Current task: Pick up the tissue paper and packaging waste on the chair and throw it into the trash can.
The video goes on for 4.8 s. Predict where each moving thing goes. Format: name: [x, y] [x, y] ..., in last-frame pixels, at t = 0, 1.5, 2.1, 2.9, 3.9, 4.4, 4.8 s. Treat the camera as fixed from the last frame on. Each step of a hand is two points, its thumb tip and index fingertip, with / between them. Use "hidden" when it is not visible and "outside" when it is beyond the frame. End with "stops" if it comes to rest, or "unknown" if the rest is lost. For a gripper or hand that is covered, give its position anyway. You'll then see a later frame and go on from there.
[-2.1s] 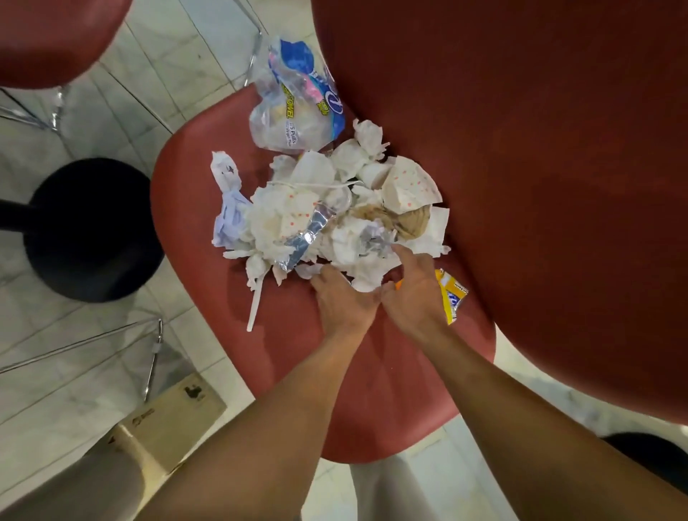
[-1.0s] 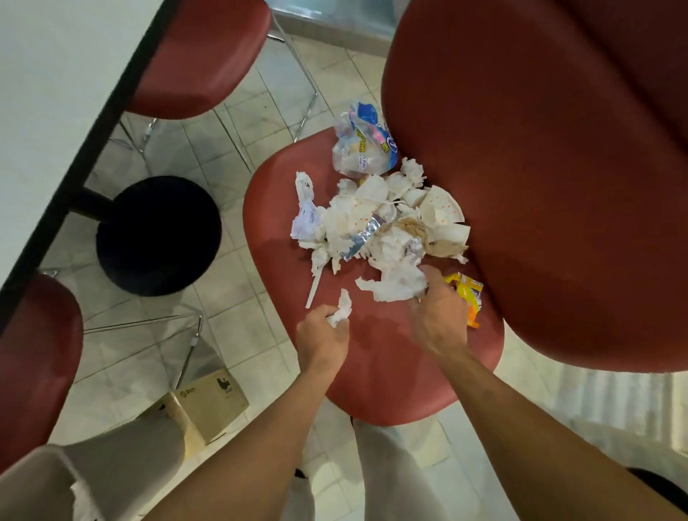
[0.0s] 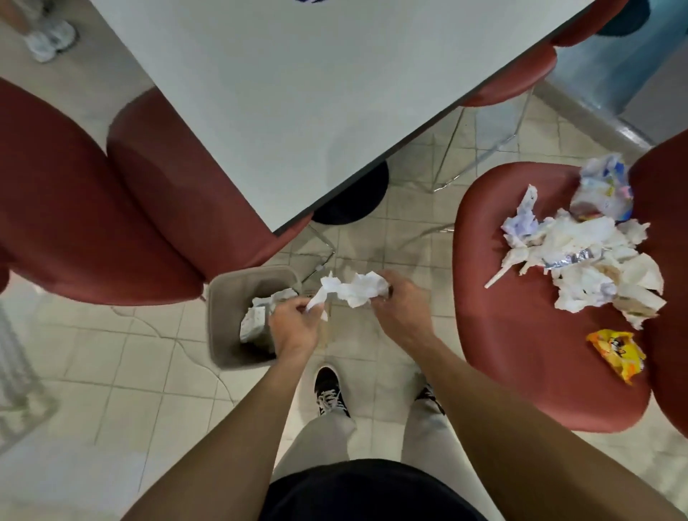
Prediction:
small crumpled white tissue: [554, 236] [554, 236] [554, 236] [559, 251] [418, 276] [253, 317] [237, 330]
large crumpled white tissue: [583, 288] [583, 288] [566, 280] [564, 290] [453, 272] [299, 309] [266, 321]
left hand: [321, 303]/[319, 306] [446, 296]/[443, 284] [564, 258]/[562, 239] [575, 253]/[569, 247] [416, 274]/[415, 270] [253, 327]/[250, 320] [235, 339]/[237, 327]
right hand: [373, 296]/[372, 274] [503, 311]/[512, 287] [592, 277]/[610, 261] [614, 286]/[606, 278] [482, 275]/[473, 264] [305, 311]/[297, 303] [271, 331]/[268, 314]

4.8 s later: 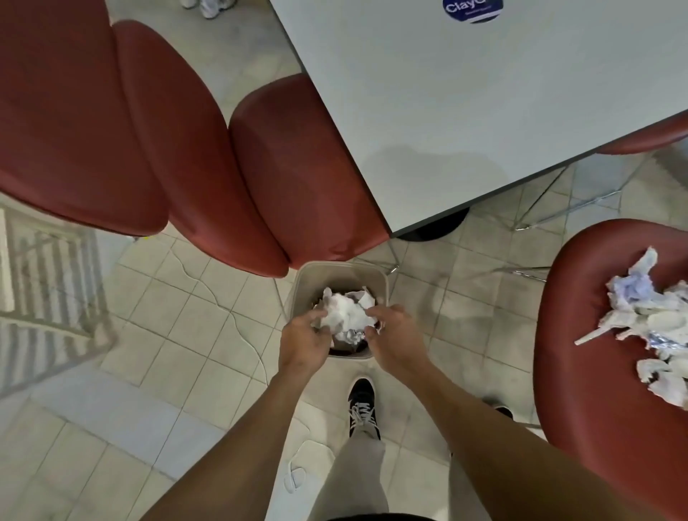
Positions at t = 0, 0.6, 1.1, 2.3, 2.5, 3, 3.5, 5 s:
twisted white tissue: [662, 379] [662, 379] [662, 379] outside outside [607, 318] [408, 299] [450, 312]
crumpled brown napkin: outside outside outside outside outside [632, 341] [452, 317] [454, 337]
left hand: [329, 326]/[331, 315] [464, 329]/[471, 317] [672, 380]/[676, 366] [670, 369]/[671, 362] [660, 357]/[660, 349] [563, 314]/[567, 306] [388, 317]/[385, 308] [595, 341]/[587, 309]
right hand: [367, 328]/[365, 310] [521, 344]/[516, 325] outside outside outside [666, 355]/[647, 338] [471, 319]/[461, 312] [647, 361]/[648, 337]

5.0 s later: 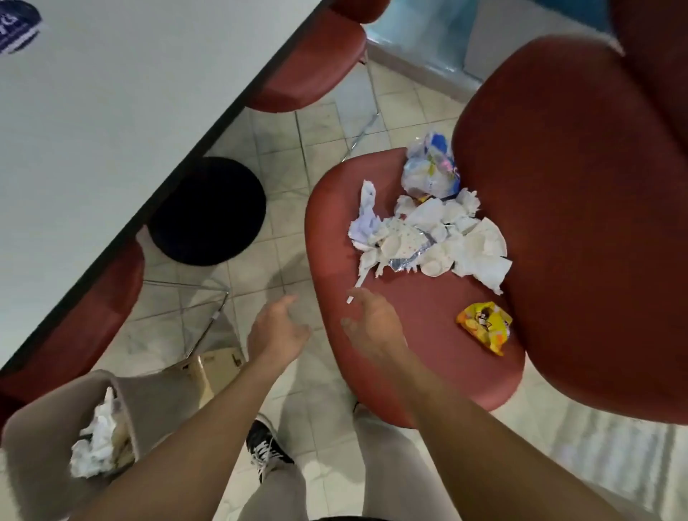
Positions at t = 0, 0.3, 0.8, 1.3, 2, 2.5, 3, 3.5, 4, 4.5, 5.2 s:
flattened dotted paper cup: [403, 241] [403, 241] [403, 241] [415, 241] [331, 284] [149, 378] [27, 477] hidden hidden hidden hidden
crushed dotted paper cup: [485, 240] [485, 240] [485, 240] [478, 238] [380, 272] [215, 351] [79, 455] hidden hidden hidden hidden
left hand: [309, 324]/[297, 294] [397, 285]/[387, 257] [408, 254]/[408, 226] [418, 254]/[413, 235] [341, 306]/[330, 282] [157, 407]/[145, 384] [35, 495]/[19, 481] [88, 450]/[71, 435] [273, 340]/[252, 319] [401, 279]/[388, 254] [416, 235]/[411, 237]
right hand: [345, 321]/[347, 292] [442, 284]/[451, 255] [484, 256]/[491, 227] [480, 259]/[479, 240] [377, 303]/[379, 280] [206, 390]/[209, 359] [67, 486]/[72, 444] [137, 427]/[139, 388] [311, 339]/[317, 307] [428, 286]/[436, 262] [442, 268]/[439, 268]

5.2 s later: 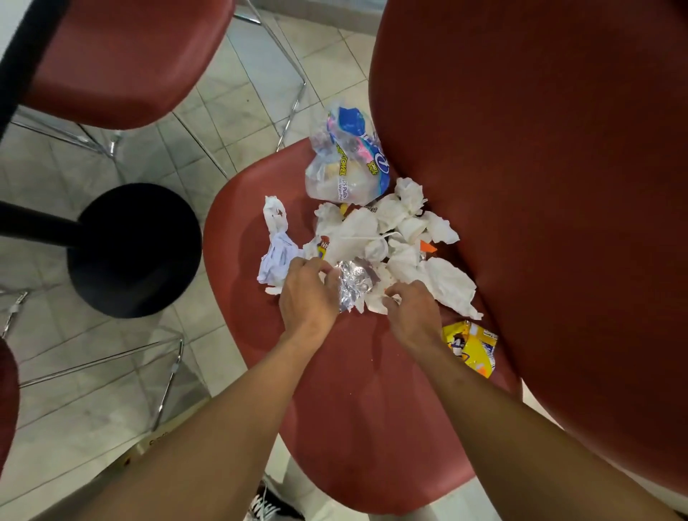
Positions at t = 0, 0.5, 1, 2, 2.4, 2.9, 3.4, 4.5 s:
silver foil wrapper: [354, 283] [360, 290] [305, 341] outside outside hidden hidden hidden
flat dotted paper cup: [380, 292] [381, 308] [356, 340] outside outside hidden hidden hidden
long flat white tissue: [351, 237] [351, 237] [351, 237] [351, 237] [351, 237] [351, 237] [351, 237] [348, 262]
ragged white tissue wad: hidden hidden hidden [308, 296] [308, 296] [308, 296] [308, 296] [369, 300]
left hand: [335, 269]/[331, 271] [355, 301]/[342, 282] [282, 341]/[281, 346] outside outside outside [117, 487]/[111, 478] [335, 267]/[329, 279]
right hand: [387, 297]/[385, 294] [377, 324]/[371, 316] [353, 363]/[352, 354] outside outside outside [191, 472]/[194, 441] [365, 301]/[362, 296]

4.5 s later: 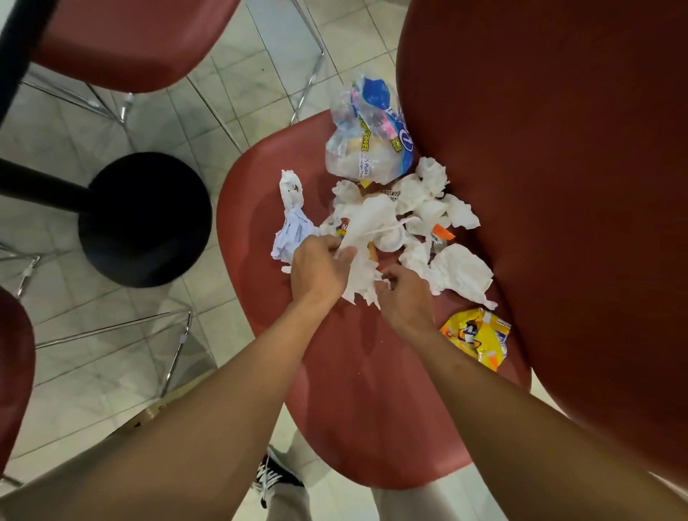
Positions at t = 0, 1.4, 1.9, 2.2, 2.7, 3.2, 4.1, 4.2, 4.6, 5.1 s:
long flat white tissue: [364, 242] [73, 476] outside outside outside outside outside outside hidden hidden
ragged white tissue wad: [384, 281] outside outside outside outside outside hidden hidden hidden hidden
small torn white tissue: hidden [302, 282] [302, 282] [302, 282] [302, 282] [302, 282] [302, 282] [302, 282] [311, 277] [291, 303]
narrow white tissue scrap: hidden [334, 272] [334, 272] [334, 272] [334, 272] [334, 272] [334, 272] [334, 272] [335, 279] [341, 296]
left hand: [352, 246]/[345, 258] outside outside outside outside outside [230, 383]/[230, 362] [265, 349]/[267, 329] [297, 297]/[311, 274] [281, 324]/[295, 299]
right hand: [379, 282]/[376, 277] outside outside outside outside outside [294, 372]/[302, 327] [324, 342]/[328, 298] [333, 298]/[322, 271] [338, 308]/[336, 287]

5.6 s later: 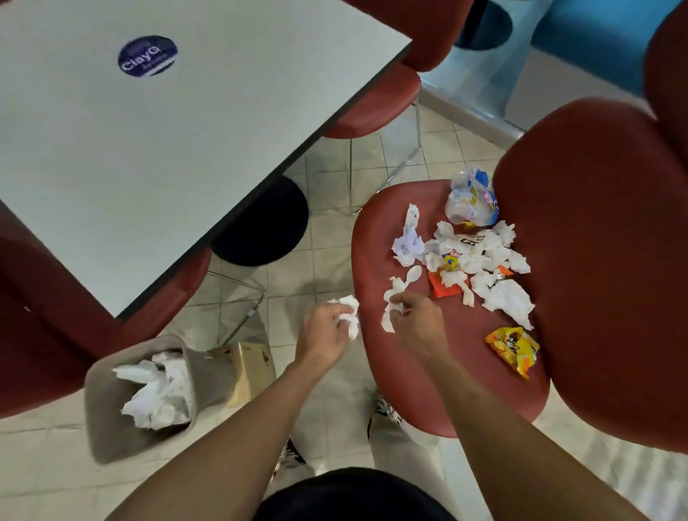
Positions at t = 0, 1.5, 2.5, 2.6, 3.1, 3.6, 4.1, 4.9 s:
crumpled pale blue paper: [409, 246] [409, 246] [409, 246] [409, 246] [415, 245] [411, 247] [417, 255] [333, 286]
orange and clear snack wrapper: [450, 264] [450, 264] [450, 264] [450, 264] [450, 266] [445, 267] [451, 260] [373, 282]
left hand: [342, 319]/[353, 309] [121, 413]/[118, 393] [395, 263]/[394, 247] [407, 257]/[406, 242] [412, 248]/[414, 232] [410, 249]/[406, 240] [418, 263]/[414, 256] [330, 299]/[327, 299]
right hand: [398, 314]/[390, 301] [150, 385]/[160, 353] [436, 266]/[440, 252] [448, 261]/[454, 244] [458, 260]/[456, 257] [437, 270]/[454, 246] [463, 266]/[459, 260] [391, 274]/[393, 282]

